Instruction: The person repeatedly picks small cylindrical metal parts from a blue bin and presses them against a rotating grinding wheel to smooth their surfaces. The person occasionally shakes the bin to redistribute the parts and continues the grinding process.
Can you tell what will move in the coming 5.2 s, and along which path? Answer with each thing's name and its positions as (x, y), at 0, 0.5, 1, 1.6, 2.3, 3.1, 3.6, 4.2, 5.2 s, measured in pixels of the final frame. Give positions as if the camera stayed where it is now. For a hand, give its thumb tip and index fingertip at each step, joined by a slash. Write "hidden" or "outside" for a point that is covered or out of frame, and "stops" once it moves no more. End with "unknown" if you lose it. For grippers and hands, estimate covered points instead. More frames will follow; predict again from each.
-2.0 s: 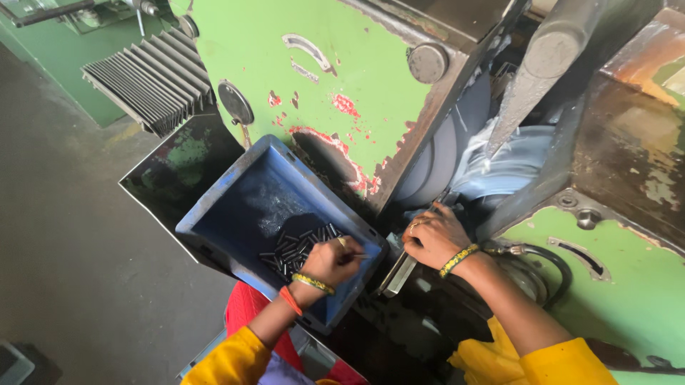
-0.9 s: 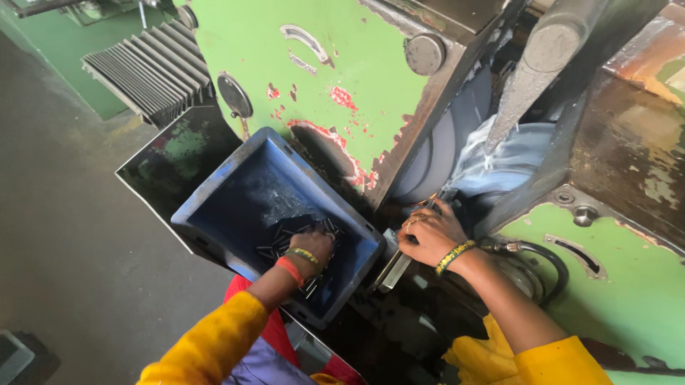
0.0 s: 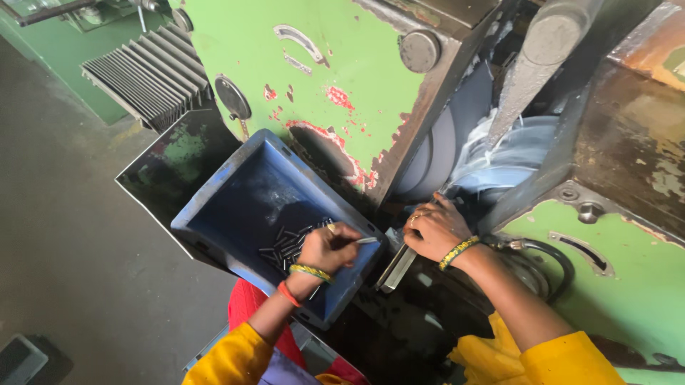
small steel pin: (366, 241) (398, 256) hidden hidden hidden hidden hidden hidden hidden
left hand: (357, 248)/(359, 239) (390, 262)/(393, 250) (352, 237)/(349, 228) (331, 244)/(330, 244) (375, 258)/(382, 245) (388, 248)/(391, 236) (335, 250)/(336, 242) (342, 247)/(339, 247) (394, 267)/(399, 252)

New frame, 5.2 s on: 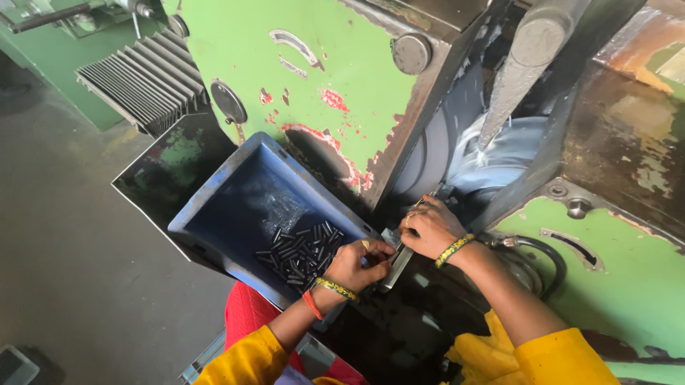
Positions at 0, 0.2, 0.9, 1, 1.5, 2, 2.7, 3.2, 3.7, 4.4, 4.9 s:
left hand: (387, 265)/(392, 250) (381, 257)/(394, 244) (316, 256)/(318, 251) (321, 253)/(321, 246) (317, 237)/(320, 235) (390, 259)/(390, 246) (394, 252)/(386, 237) (328, 252)/(326, 239) (321, 250)/(321, 249) (332, 241)/(333, 232) (395, 264)/(391, 256)
right hand: (404, 237)/(407, 233) (400, 245)/(402, 235) (401, 242)/(404, 237) (402, 240)/(404, 236) (401, 240)/(404, 235) (404, 237)/(406, 232) (398, 253)/(400, 236) (403, 248)/(403, 244) (403, 242)/(406, 239) (403, 240)/(406, 237) (407, 233)/(409, 232)

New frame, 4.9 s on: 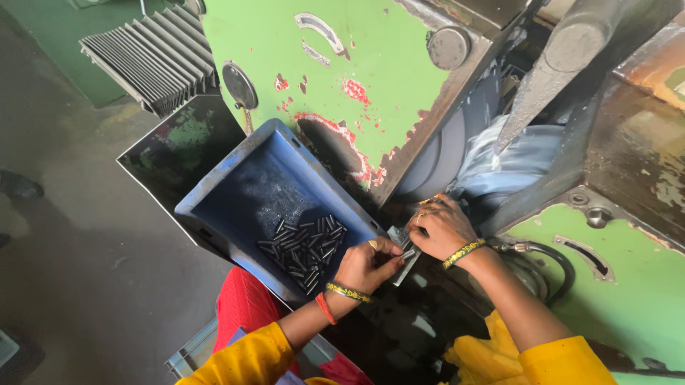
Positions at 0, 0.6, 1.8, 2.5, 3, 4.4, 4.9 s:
left hand: (402, 260)/(398, 252) (394, 252)/(404, 240) (312, 230)/(312, 227) (313, 219)/(317, 213) (402, 256)/(399, 246) (339, 235)/(343, 227) (368, 251)/(369, 234)
right hand: (413, 231)/(414, 230) (408, 253)/(407, 235) (409, 239)/(411, 235) (410, 234)/(412, 232) (415, 229)/(414, 228) (418, 229)/(413, 225) (425, 218)/(419, 218)

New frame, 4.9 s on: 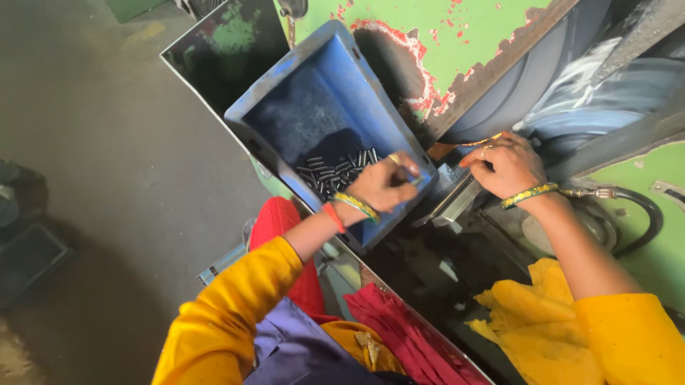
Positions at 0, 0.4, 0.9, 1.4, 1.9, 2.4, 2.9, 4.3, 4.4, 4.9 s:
small steel pin: (414, 182) (451, 191) hidden hidden hidden hidden hidden hidden hidden hidden
small steel pin: hidden hidden hidden hidden (414, 184) (456, 183) hidden hidden hidden hidden
left hand: (410, 192)/(411, 175) (446, 203)/(447, 186) (435, 176)/(457, 166) (362, 185)/(368, 180) (409, 194)/(406, 179) (437, 188)/(455, 183) (357, 184)/(366, 172) (411, 167)/(415, 163) (374, 170)/(378, 162) (356, 169)/(355, 171)
right hand: (474, 165)/(466, 166) (472, 164)/(461, 162) (458, 185)/(457, 174) (462, 175)/(456, 172) (467, 174)/(462, 172) (465, 184)/(459, 172) (462, 178)/(457, 173) stops

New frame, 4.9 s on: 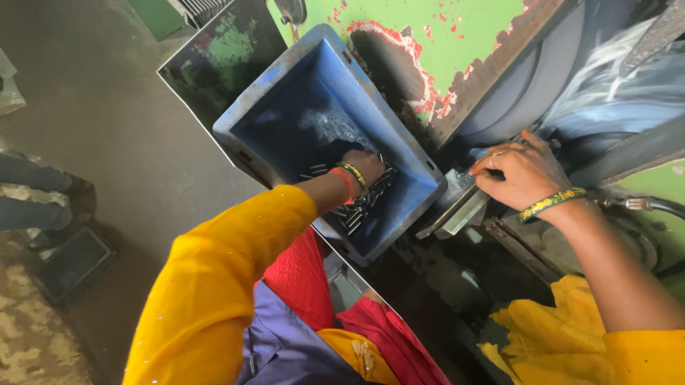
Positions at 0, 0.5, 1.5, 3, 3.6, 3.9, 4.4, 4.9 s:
left hand: (370, 171)/(370, 172) (460, 206)/(461, 194) (397, 169)/(395, 164) (465, 200)/(458, 188) (388, 177)/(387, 170) (362, 180)/(364, 175) (378, 176)/(382, 168) (447, 214)/(452, 198)
right hand: (480, 181)/(478, 176) (480, 174)/(475, 173) (474, 187)/(472, 181) (470, 197)/(464, 183) (468, 192)/(467, 187) (472, 189)/(472, 186) (476, 182)/(473, 185) (469, 193)/(468, 182)

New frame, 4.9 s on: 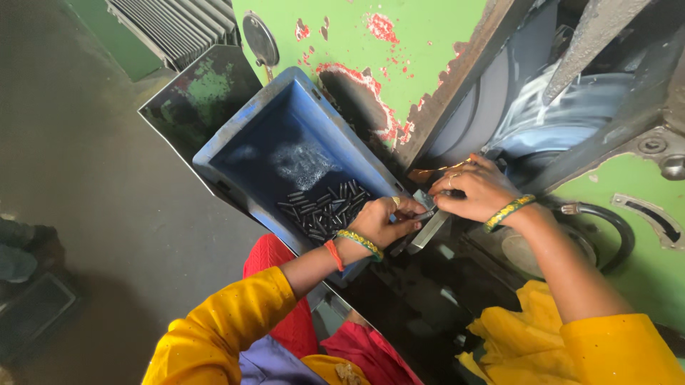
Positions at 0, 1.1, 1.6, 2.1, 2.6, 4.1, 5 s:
left hand: (419, 225)/(422, 210) (370, 182)/(369, 180) (355, 205)/(358, 201) (405, 213)/(407, 198) (409, 199)/(420, 189) (351, 228)/(349, 211) (404, 197)/(412, 194)
right hand: (438, 205)/(436, 195) (445, 200)/(443, 193) (448, 196)/(446, 194) (449, 190)/(445, 190) (444, 202)/(444, 191) (445, 189)/(442, 190) (446, 207)/(442, 195)

